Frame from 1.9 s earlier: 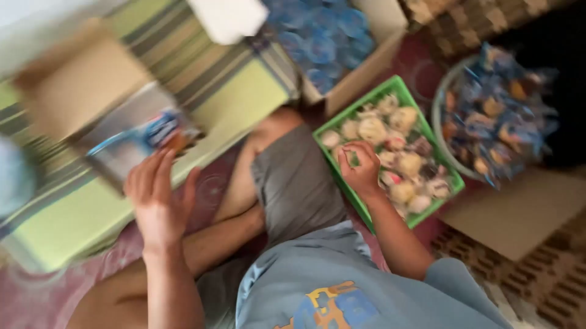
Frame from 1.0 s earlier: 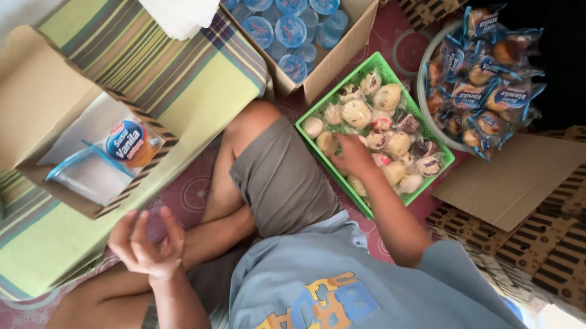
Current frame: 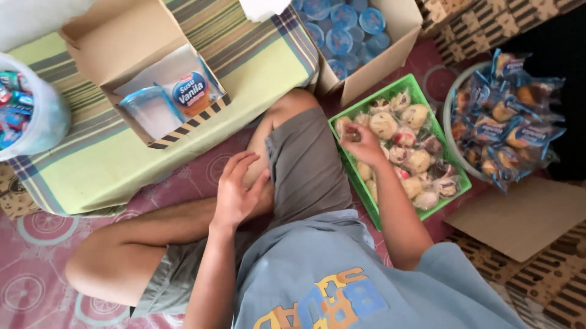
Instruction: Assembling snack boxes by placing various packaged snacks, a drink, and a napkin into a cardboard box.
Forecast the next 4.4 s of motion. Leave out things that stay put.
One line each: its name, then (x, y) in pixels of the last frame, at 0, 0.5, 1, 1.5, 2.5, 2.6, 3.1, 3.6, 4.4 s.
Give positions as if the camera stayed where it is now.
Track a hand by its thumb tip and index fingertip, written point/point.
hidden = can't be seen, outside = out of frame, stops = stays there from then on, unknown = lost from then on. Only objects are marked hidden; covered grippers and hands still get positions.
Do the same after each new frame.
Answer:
pale yellow bun in clear wrapper: (352, 134) (352, 118) (231, 178) (207, 181) (211, 172) (214, 173) (212, 206) (217, 192) (201, 193)
left hand: (269, 170)/(259, 156) (250, 192)/(240, 180) (219, 175)/(218, 170) (189, 183)/(189, 181) (209, 189)/(207, 184) (207, 189)/(204, 184) (213, 193)/(208, 183) (208, 188)/(209, 187) (190, 192)/(192, 193)
right hand: (341, 143)/(348, 124) (367, 117)/(365, 114) (262, 162)/(255, 162) (243, 162)/(242, 163) (246, 160)/(245, 161) (249, 158)/(247, 160) (235, 180)/(235, 185) (240, 181)/(237, 175) (254, 157)/(253, 163)

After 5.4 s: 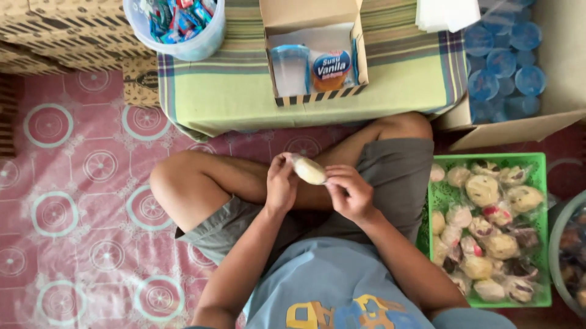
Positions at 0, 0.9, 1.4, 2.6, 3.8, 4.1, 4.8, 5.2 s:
pale yellow bun in clear wrapper: (309, 170) (330, 169) (327, 171) (333, 174) (327, 170) stops
left hand: (289, 157)/(291, 154) (308, 174)/(304, 165) (305, 172)/(304, 171) (308, 179)/(299, 157) (303, 164)/(292, 145) (302, 164)/(291, 147) (305, 171)/(302, 157) (306, 169)/(303, 157)
right hand: (326, 179)/(324, 179) (352, 165)/(351, 159) (352, 166)/(348, 161) (359, 163)/(351, 162) (350, 162)/(347, 156) (351, 162)/(349, 159) stops

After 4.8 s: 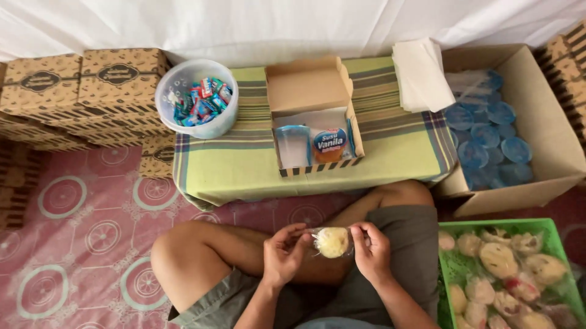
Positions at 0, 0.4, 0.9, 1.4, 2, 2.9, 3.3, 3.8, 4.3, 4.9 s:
pale yellow bun in clear wrapper: (331, 241) (332, 238) (329, 237) (322, 228) (327, 238) (328, 236) (328, 242) (325, 240) stops
left hand: (308, 239)/(304, 226) (308, 237)/(305, 226) (309, 237)/(305, 226) (300, 233)/(292, 215) (321, 246)/(325, 223) (323, 238)/(319, 226) (311, 230)/(313, 229) (313, 233)/(314, 230) (316, 234)/(316, 233) (334, 255)/(326, 226)
right hand: (353, 230)/(350, 228) (354, 227)/(352, 226) (352, 227)/(349, 226) (341, 238)/(345, 211) (340, 240)/(338, 225) (345, 235)/(342, 232) (347, 235)/(344, 235) (337, 242)/(338, 237) (333, 248)/(333, 240) (340, 240)/(340, 242)

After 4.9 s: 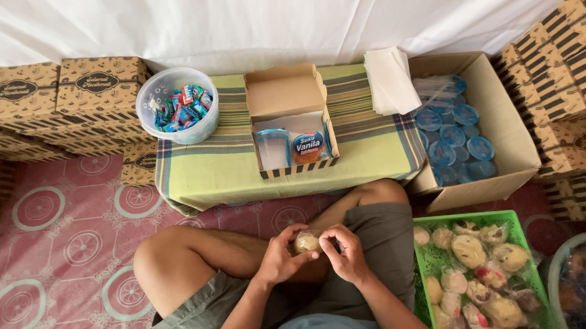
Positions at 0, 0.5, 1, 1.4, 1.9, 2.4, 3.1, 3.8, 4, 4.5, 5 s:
pale yellow bun in clear wrapper: (306, 243) (306, 247) (307, 247) (304, 247) (309, 250) (308, 254) (307, 252) (307, 256) (307, 256) (314, 241) (327, 233)
left hand: (316, 257)/(308, 228) (316, 262)/(306, 227) (316, 263)/(310, 239) (314, 260)/(310, 240) (304, 248)/(304, 242) (309, 249)/(308, 247) (301, 245)/(302, 246) (299, 239)/(303, 244) (301, 240)/(302, 243) (311, 253)/(310, 236) (301, 244)/(302, 237)
right hand: (322, 242)/(322, 243) (318, 246)/(318, 243) (318, 244)/(319, 242) (316, 245)/(325, 238) (318, 248)/(318, 247) (312, 252)/(313, 245) (310, 254)/(314, 254) (314, 253)/(317, 253) (313, 252)/(317, 254) (330, 235)/(328, 229) (345, 223)/(342, 227)

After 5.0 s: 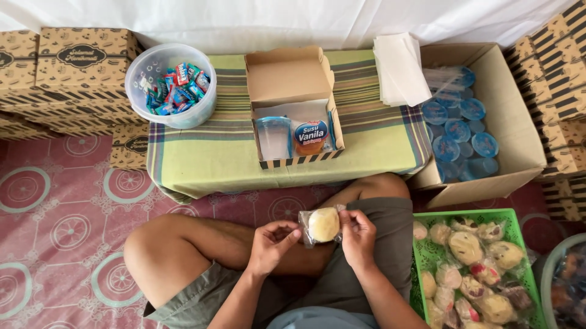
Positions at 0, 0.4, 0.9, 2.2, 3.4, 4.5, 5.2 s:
pale yellow bun in clear wrapper: (323, 225) (322, 221) (323, 220) (317, 224) (317, 223) (317, 256) (306, 243)
left hand: (297, 236)/(298, 228) (300, 238)/(300, 235) (296, 230)/(295, 217) (295, 227)/(296, 224) (297, 233)/(288, 222) (303, 237)/(311, 236) (301, 241)/(299, 227)
right hand: (342, 215)/(338, 218) (345, 213)/(341, 218) (344, 213)/(341, 220) (337, 217)/(336, 220) (337, 217)/(336, 221) (317, 253)/(305, 250) (335, 230)/(320, 222)

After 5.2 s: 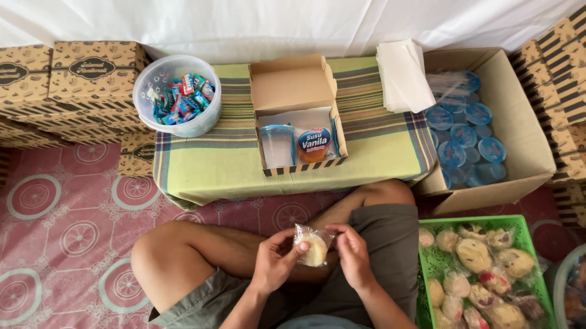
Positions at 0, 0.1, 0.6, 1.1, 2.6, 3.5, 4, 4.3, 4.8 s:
pale yellow bun in clear wrapper: (311, 249) (310, 247) (312, 258) (309, 259) (312, 234) (312, 229) (317, 147) (311, 117) (308, 118)
left hand: (306, 247)/(304, 232) (305, 249)/(302, 232) (298, 245)/(301, 236) (296, 242)/(298, 240) (305, 267)/(302, 225) (305, 245)/(302, 214) (316, 157)/(299, 140) (307, 127)/(285, 107) (304, 127)/(289, 110)
right hand: (341, 235)/(326, 228) (328, 239)/(323, 237) (329, 239)/(324, 240) (320, 245)/(320, 249) (306, 252)/(323, 234) (329, 235)/(320, 217) (325, 156)/(330, 146) (319, 121)/(332, 111) (314, 130)/(334, 100)

